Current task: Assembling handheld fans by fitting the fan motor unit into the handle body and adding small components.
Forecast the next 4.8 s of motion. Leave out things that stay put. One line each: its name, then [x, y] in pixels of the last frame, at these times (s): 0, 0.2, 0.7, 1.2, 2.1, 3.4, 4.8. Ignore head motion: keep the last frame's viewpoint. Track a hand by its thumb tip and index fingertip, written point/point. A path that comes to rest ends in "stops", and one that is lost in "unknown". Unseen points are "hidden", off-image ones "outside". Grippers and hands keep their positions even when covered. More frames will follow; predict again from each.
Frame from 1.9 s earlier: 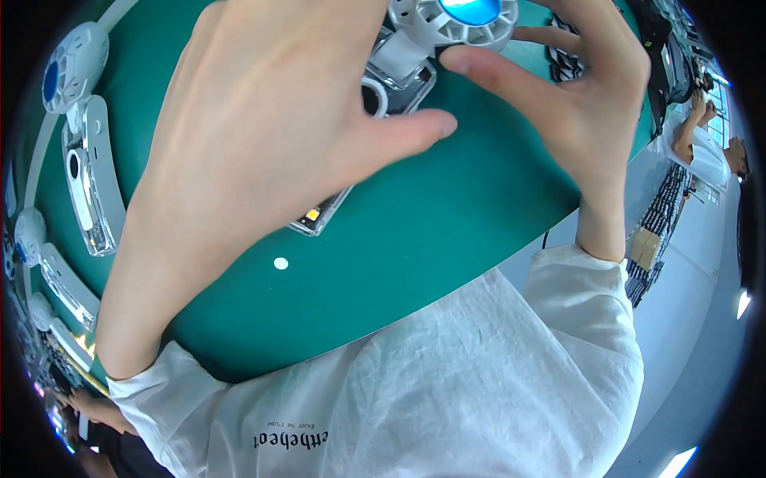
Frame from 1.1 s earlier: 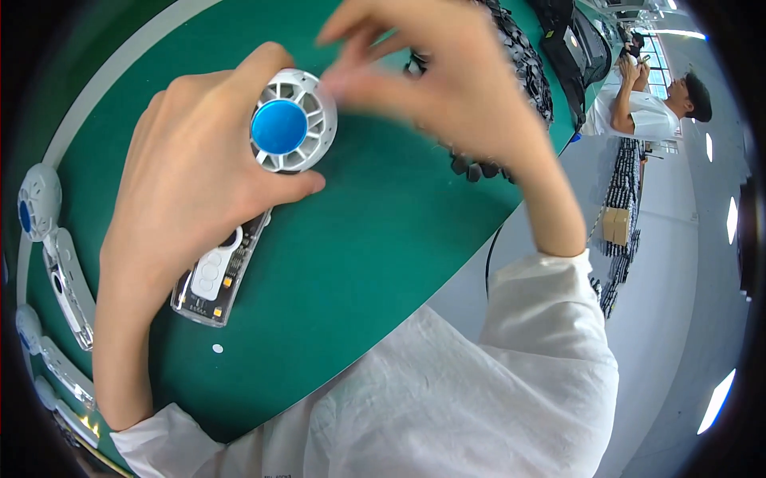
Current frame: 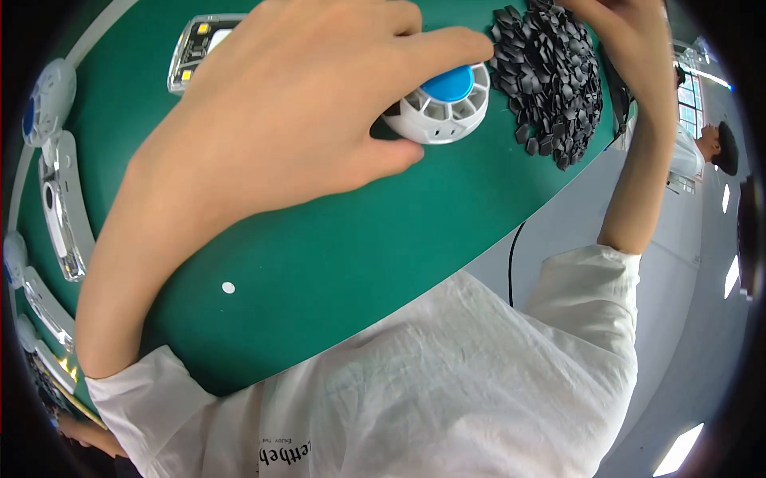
white handheld fan with blue cap: [335, 66] [334, 57] [345, 32] [283, 74] outside [291, 48] [287, 42]
black pentagon piece: hidden [477, 130] [453, 100] [408, 139] [355, 14] [346, 73] hidden
black pentagon piece: hidden hidden hidden hidden hidden [404, 91] [290, 162]
left hand: [387, 135]/[474, 44] [402, 126]/[452, 36] [396, 115]/[419, 6] [381, 115]/outside [359, 46]/outside [384, 76]/outside [330, 147]/[329, 82]
right hand: outside [523, 128]/[523, 104] [481, 83]/[471, 13] [399, 164]/[382, 28] outside [439, 77]/[388, 15] outside

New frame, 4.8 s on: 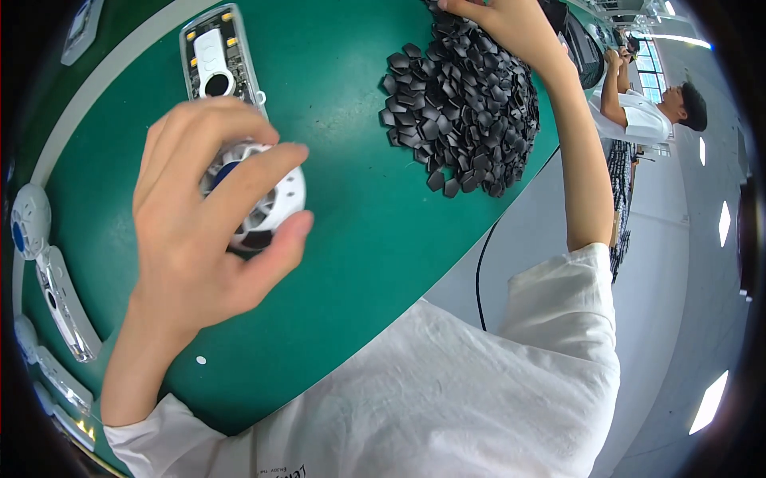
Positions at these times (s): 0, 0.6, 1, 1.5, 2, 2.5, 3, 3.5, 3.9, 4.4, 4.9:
white handheld fan with blue cap: [236, 129] [215, 159] [213, 148] [193, 144] [197, 173] [239, 182] [235, 135] [226, 139] [203, 141] [201, 158] [225, 207]
black pentagon piece: hidden [422, 71] [313, 201] [182, 238] [175, 282] [155, 244] [144, 217] [136, 196] [127, 194] [138, 193] hidden
black pentagon piece: hidden hidden hidden hidden hidden hidden hidden outside [384, 52] [241, 136] [237, 177]
left hand: [288, 220]/[277, 165] [200, 258]/[159, 172] [211, 242]/[163, 143] [210, 246]/[163, 120] [227, 236]/[175, 126] [240, 235]/[179, 182] [186, 189]/[170, 103] [168, 190]/[161, 98] [187, 189]/[163, 82] [187, 207]/[154, 92] [218, 223]/[166, 72]
right hand: [437, 6]/outside [440, 77]/[439, 67] [342, 202]/[304, 209] [233, 288]/[160, 274] [244, 309]/[169, 282] [225, 298]/[168, 256] outside outside [417, 57]/[377, 9] [287, 143]/[255, 133] [264, 160]/[239, 163]

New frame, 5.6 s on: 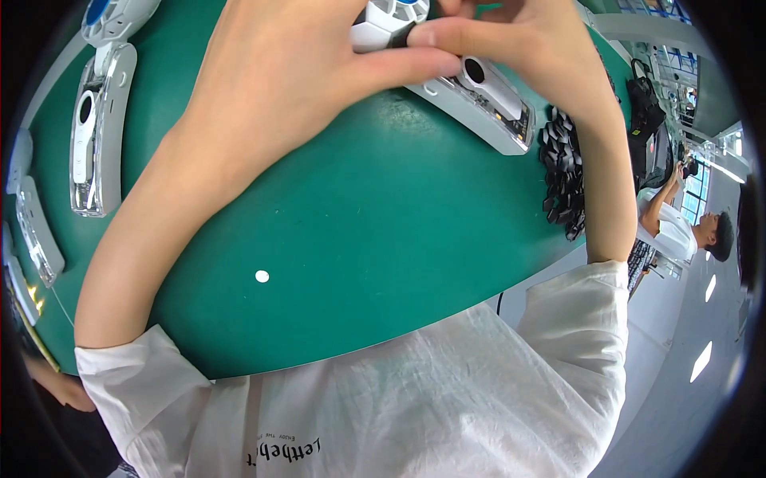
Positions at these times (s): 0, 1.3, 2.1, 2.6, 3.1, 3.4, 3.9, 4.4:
white handheld fan with blue cap: [429, 50] outside hidden hidden hidden hidden hidden hidden
white handheld fan with blue cap: hidden hidden outside [454, 121] [499, 158] [495, 166] [479, 162] [491, 150]
black pentagon piece: hidden hidden [574, 92] [523, 139] [528, 143] [518, 155] [505, 160] [494, 165]

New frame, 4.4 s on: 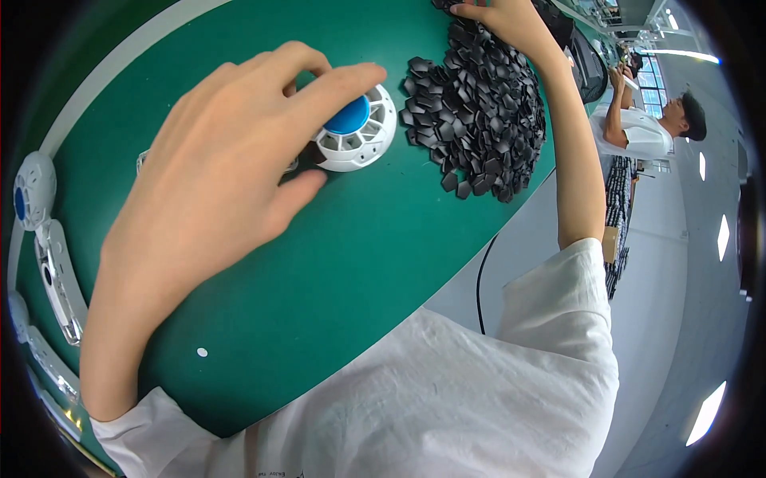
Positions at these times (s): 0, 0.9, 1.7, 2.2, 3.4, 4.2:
white handheld fan with blue cap: [273, 143] [261, 126] [243, 69] [254, 115] [244, 131] [225, 135]
black pentagon piece: hidden [421, 36] [342, 128] [349, 174] [303, 136] [276, 137]
black pentagon piece: hidden hidden hidden hidden [393, 51] [332, 135]
left hand: [291, 169]/[370, 80] [285, 163]/[354, 71] [368, 135]/outside [311, 177]/[329, 64] [318, 180]/[356, 75] [338, 153]/[360, 60]
right hand: [462, 10]/outside [441, 34]/[441, 27] [352, 100]/[352, 37] [336, 190]/[344, 72] [394, 47]/[416, 36] [362, 132]/[349, 75]

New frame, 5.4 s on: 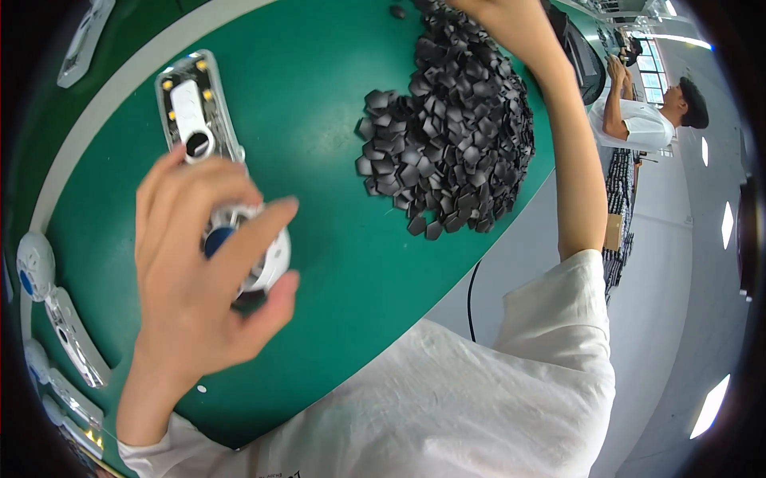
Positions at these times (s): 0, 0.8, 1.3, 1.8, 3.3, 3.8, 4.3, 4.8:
white handheld fan with blue cap: [218, 179] [228, 220] [266, 199] [252, 277] [264, 267] [249, 206] [240, 224] [244, 230]
black pentagon piece: [249, 300] [200, 299] hidden hidden hidden hidden hidden hidden
black pentagon piece: hidden [266, 287] [272, 294] [264, 355] hidden [189, 297] [163, 296] [184, 251]
black pentagon piece: hidden hidden hidden hidden hidden hidden [395, 154] [314, 256]
left hand: [278, 280]/[267, 221] [246, 290]/[200, 227] [258, 288]/[206, 235] [270, 301]/[218, 255] [268, 303]/[222, 255] [199, 269]/[184, 199] [192, 262]/[192, 195] [230, 261]/[202, 183]
right hand: outside [290, 248]/[258, 225] [300, 276]/[228, 234] [280, 378]/[184, 346] [280, 364]/[196, 343] [461, 87]/[453, 55] [434, 169]/[430, 153] [336, 243]/[316, 264]

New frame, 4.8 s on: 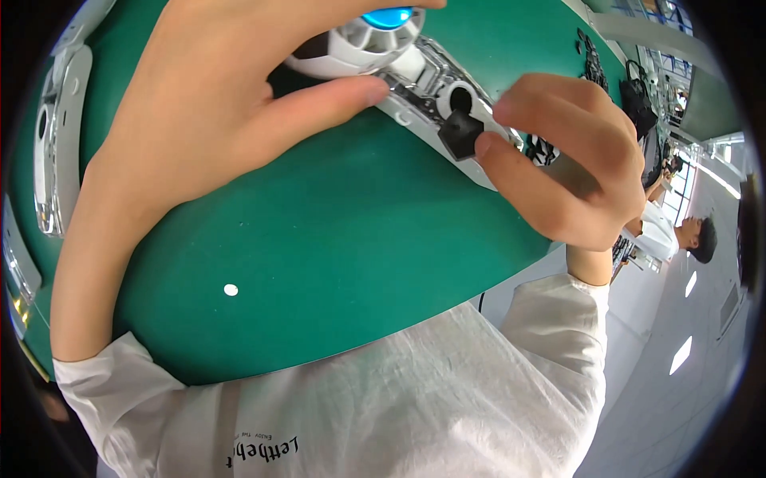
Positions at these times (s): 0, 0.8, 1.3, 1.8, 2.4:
white handheld fan with blue cap: [409, 66] [440, 101] [431, 110] [433, 97] [506, 18]
black pentagon piece: [461, 134] [426, 83] [414, 89] hidden hidden
left hand: [348, 92]/outside [450, 128]/[484, 18] [418, 104]/[429, 20] [419, 85]/[415, 20] [413, 57]/outside
right hand: [474, 140]/[487, 133] [445, 97]/[470, 75] [354, 139]/outside [384, 116]/outside [509, 48]/outside

